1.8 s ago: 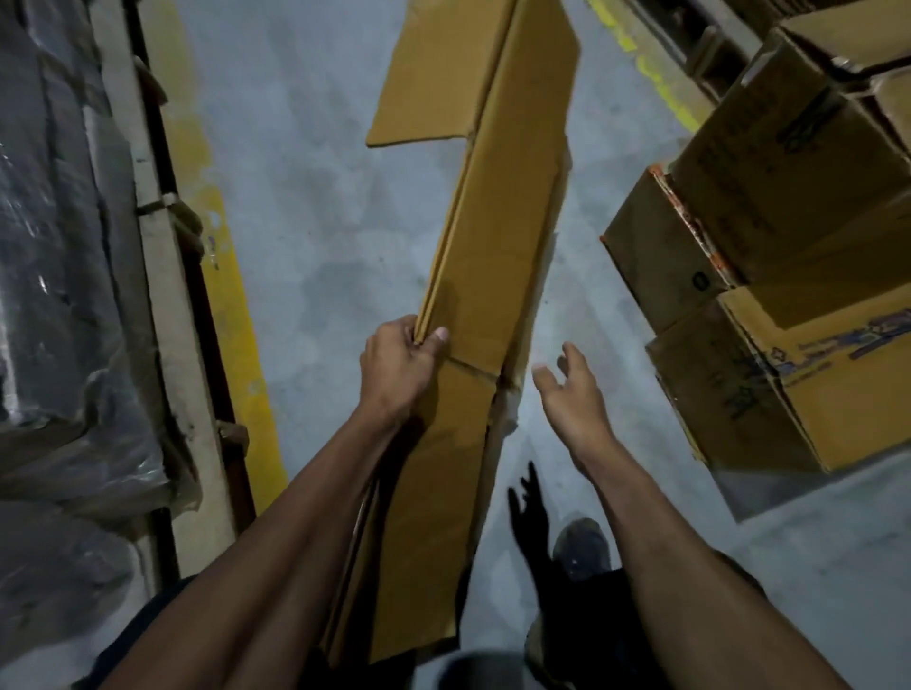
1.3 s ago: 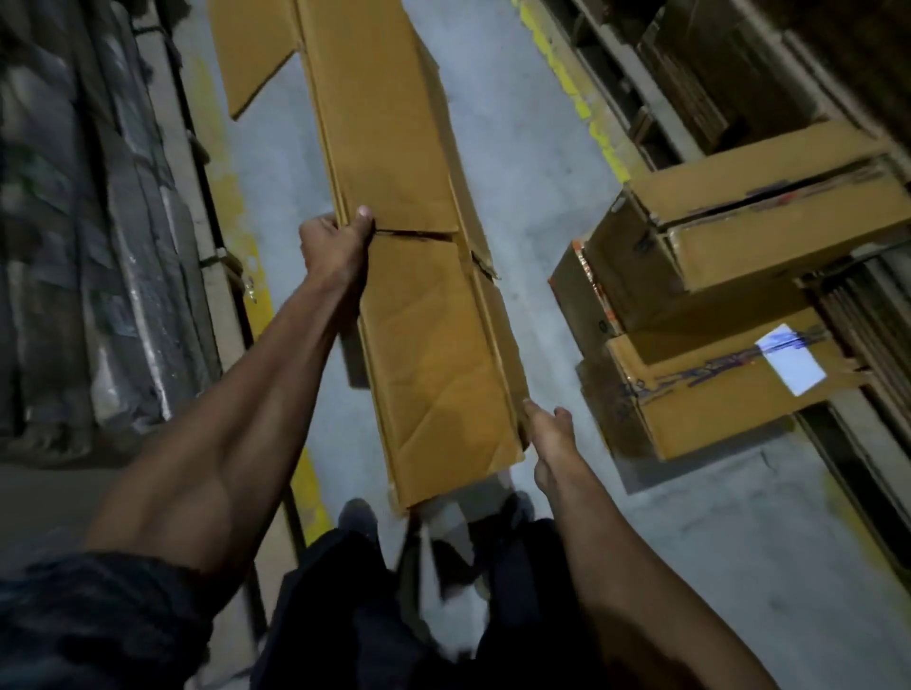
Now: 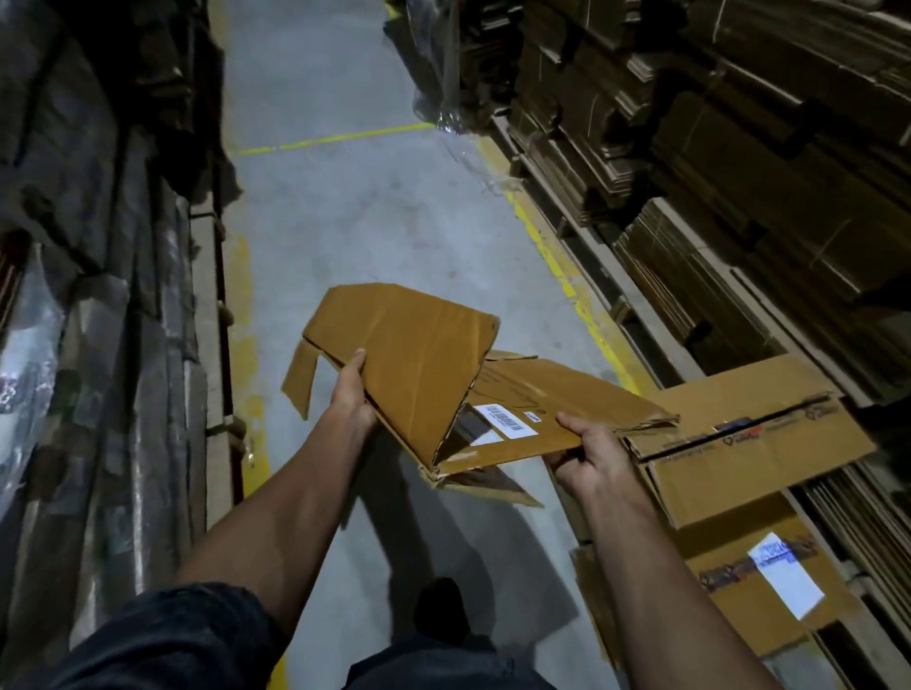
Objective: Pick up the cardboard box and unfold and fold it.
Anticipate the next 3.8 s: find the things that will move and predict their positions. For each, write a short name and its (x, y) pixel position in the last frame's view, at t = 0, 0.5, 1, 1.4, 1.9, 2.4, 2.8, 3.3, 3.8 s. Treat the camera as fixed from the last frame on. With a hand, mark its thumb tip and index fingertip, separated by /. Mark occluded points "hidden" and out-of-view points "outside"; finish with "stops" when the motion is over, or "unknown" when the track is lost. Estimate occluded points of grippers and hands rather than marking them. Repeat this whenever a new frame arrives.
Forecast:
flattened boAt cardboard box: (448, 391) (459, 408) (510, 444) (514, 470) (499, 476) (465, 460) (449, 482) (390, 509) (353, 433)
left hand: (369, 345)/(380, 358) (395, 392)/(409, 400) (502, 495)/(513, 491) (433, 528)/(418, 534) (316, 611)/(336, 598) (324, 623)/(336, 648) (313, 619)/(320, 635) (235, 513)/(239, 541) (185, 516)/(215, 545)
right hand: (547, 423)/(547, 420) (539, 407)/(543, 398) (548, 408)/(556, 406) (542, 440)/(548, 424) (534, 449)/(536, 425) (512, 444)/(515, 420) (503, 464)/(508, 451) (652, 676)/(658, 679) (524, 474)/(512, 489)

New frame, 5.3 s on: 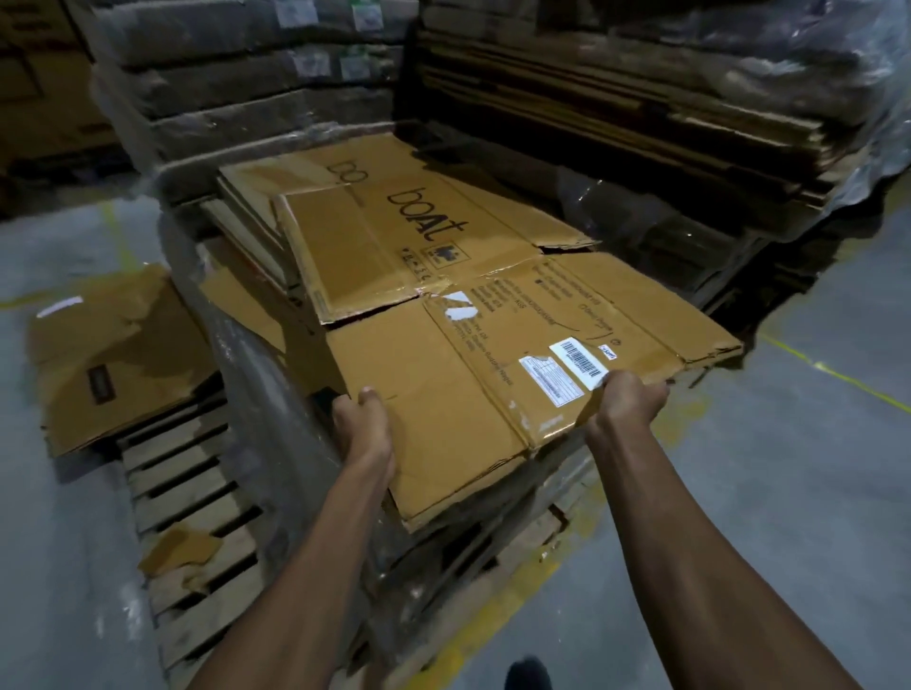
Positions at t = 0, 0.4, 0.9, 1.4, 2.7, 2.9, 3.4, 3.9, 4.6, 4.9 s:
flattened boAt cardboard box: (484, 306) (472, 240) (443, 206) (451, 188) (451, 263) (451, 263) hidden hidden hidden hidden
left hand: (360, 391)/(359, 399) (388, 326)/(346, 325) (382, 285)/(334, 282) (451, 291)/(415, 268) (599, 481)/(593, 461) (725, 654)/(709, 609) unknown
right hand: (611, 384)/(644, 373) (560, 298)/(599, 292) (498, 265)/(549, 265) (466, 273)/(483, 249) (695, 554)/(726, 570) outside unknown

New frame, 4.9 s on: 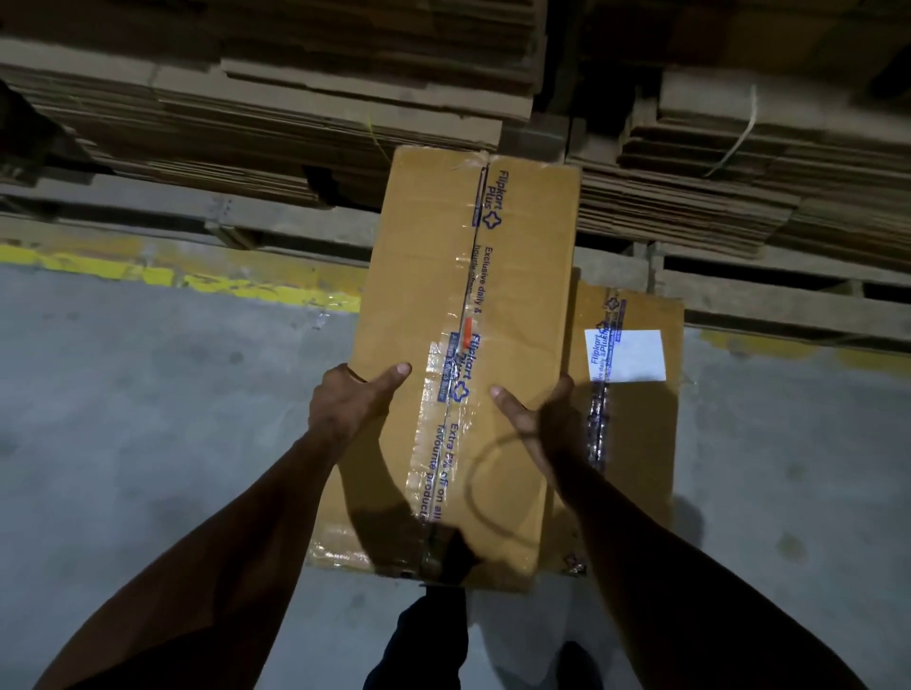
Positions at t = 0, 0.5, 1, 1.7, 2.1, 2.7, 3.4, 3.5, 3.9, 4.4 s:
cardboard box with Flipkart tape: (458, 363) (472, 436) outside outside outside outside outside outside outside outside
left hand: (405, 363)/(378, 400) (409, 491)/(369, 548) outside outside outside outside outside outside outside outside
right hand: (493, 390)/(557, 380) (550, 505)/(621, 456) outside outside outside outside outside outside outside outside

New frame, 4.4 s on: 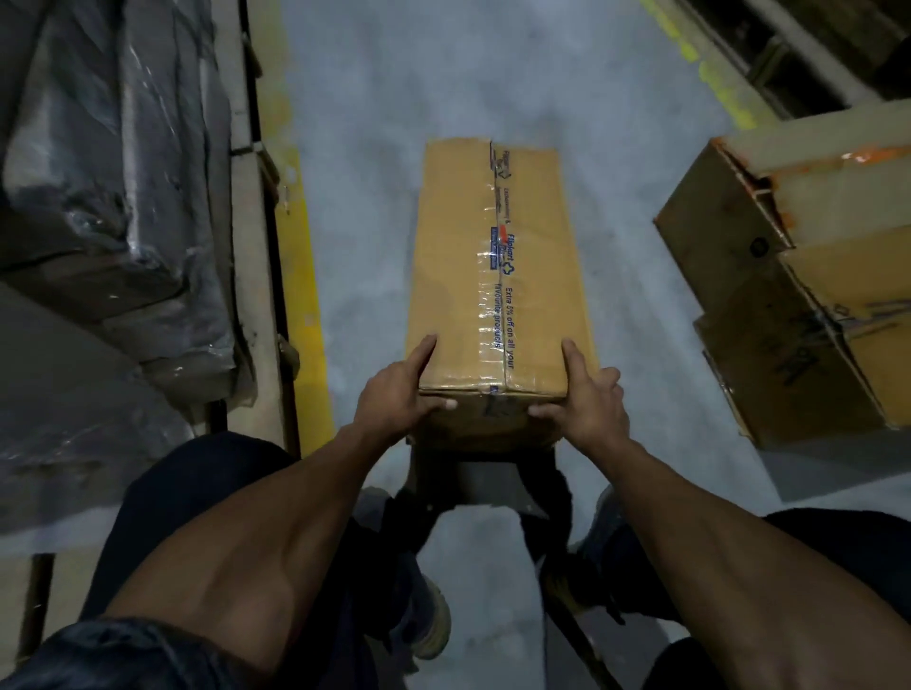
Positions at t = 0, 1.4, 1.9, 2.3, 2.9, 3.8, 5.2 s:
cardboard box with Flipkart tape: (498, 292) (519, 273) (523, 265) (523, 352) (523, 384) (512, 334) (474, 354)
left hand: (456, 399)/(427, 330) (401, 399)/(404, 223) (438, 344)/(410, 213) (443, 228)/(401, 111) (452, 236)/(379, 218) (449, 278)/(429, 312) (411, 348)/(397, 326)
right hand: (526, 405)/(571, 337) (603, 203)/(640, 145) (583, 333)/(654, 236) (676, 188)/(724, 135) (631, 207)/(717, 183) (564, 307)/(596, 309) (543, 347)/(589, 328)

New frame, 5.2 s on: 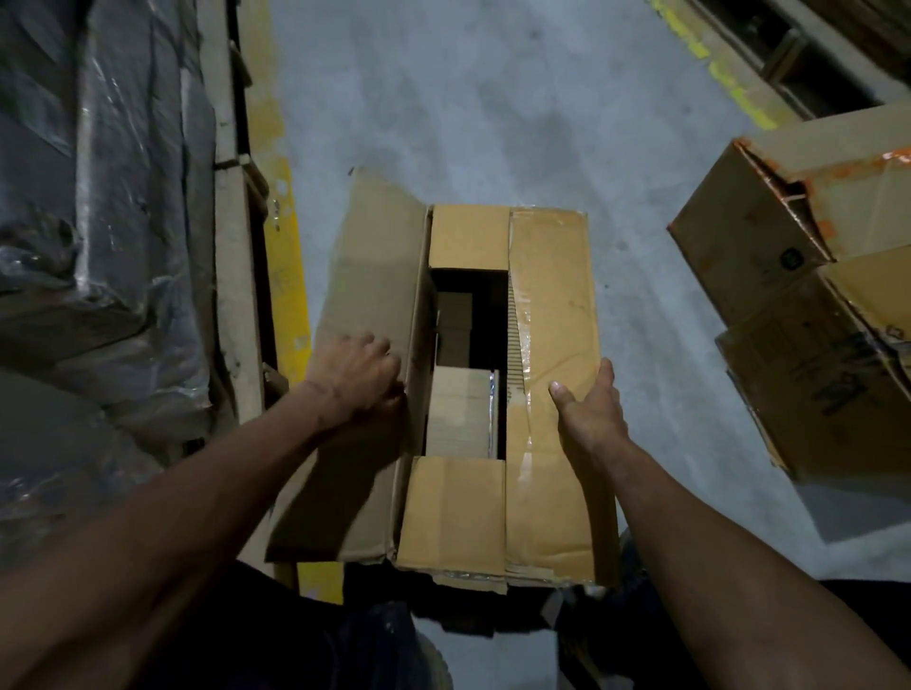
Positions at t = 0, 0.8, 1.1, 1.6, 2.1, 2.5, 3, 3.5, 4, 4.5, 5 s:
cardboard box with Flipkart tape: (477, 391) (494, 378) (485, 354) (479, 352) (504, 353) (499, 360) (491, 359) (487, 354) (486, 371) (477, 370) (479, 399)
left hand: (404, 388)/(389, 361) (405, 394)/(399, 386) (404, 374)/(392, 387) (404, 373)/(396, 377) (406, 378)/(391, 389) (402, 379)/(390, 394) (403, 380)/(390, 389) (492, 417)/(479, 424) (520, 543)/(498, 496) (500, 560)/(480, 546) (518, 473)/(481, 494)
right hand: (555, 381)/(606, 357) (544, 357)/(592, 341) (539, 342)/(585, 319) (504, 355)/(548, 315) (666, 349)/(692, 332) (587, 371)/(623, 366) (582, 376)/(591, 385) (588, 366)/(605, 380) (581, 426)/(614, 377) (581, 450)/(597, 410) (582, 430)/(610, 402)

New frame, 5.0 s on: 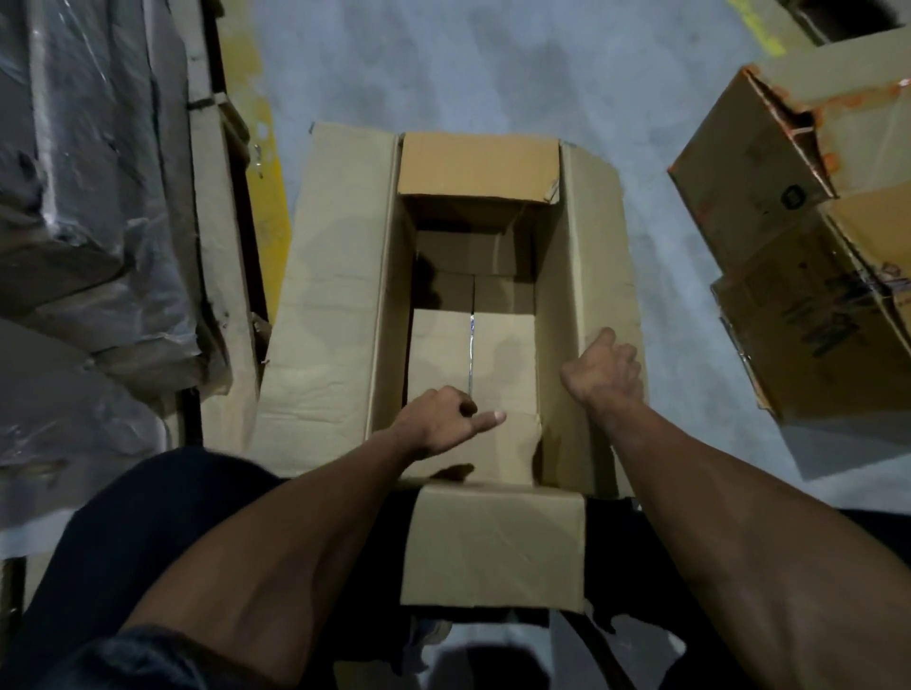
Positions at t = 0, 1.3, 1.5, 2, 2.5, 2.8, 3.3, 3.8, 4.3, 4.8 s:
cardboard box with Flipkart tape: (470, 341) (478, 260) (479, 266) (476, 269) (468, 303) (468, 317) (473, 315) (485, 276) (522, 245) (510, 229)
left hand: (506, 409)/(471, 431) (493, 126)/(472, 96) (485, 146)/(482, 122) (488, 153)/(481, 125) (403, 277)/(372, 235) (387, 354)/(348, 316) (377, 347)/(367, 335) (351, 310)/(343, 298) (438, 283)/(412, 204) (548, 427)/(528, 386)
right hand: (571, 370)/(599, 342) (550, 252)/(579, 217) (550, 253)/(578, 218) (555, 251)/(581, 217) (561, 304)/(589, 280) (561, 360)/(590, 353) (581, 338)/(589, 327) (640, 305)/(633, 300) (699, 299)/(688, 298) (702, 264)/(700, 256)

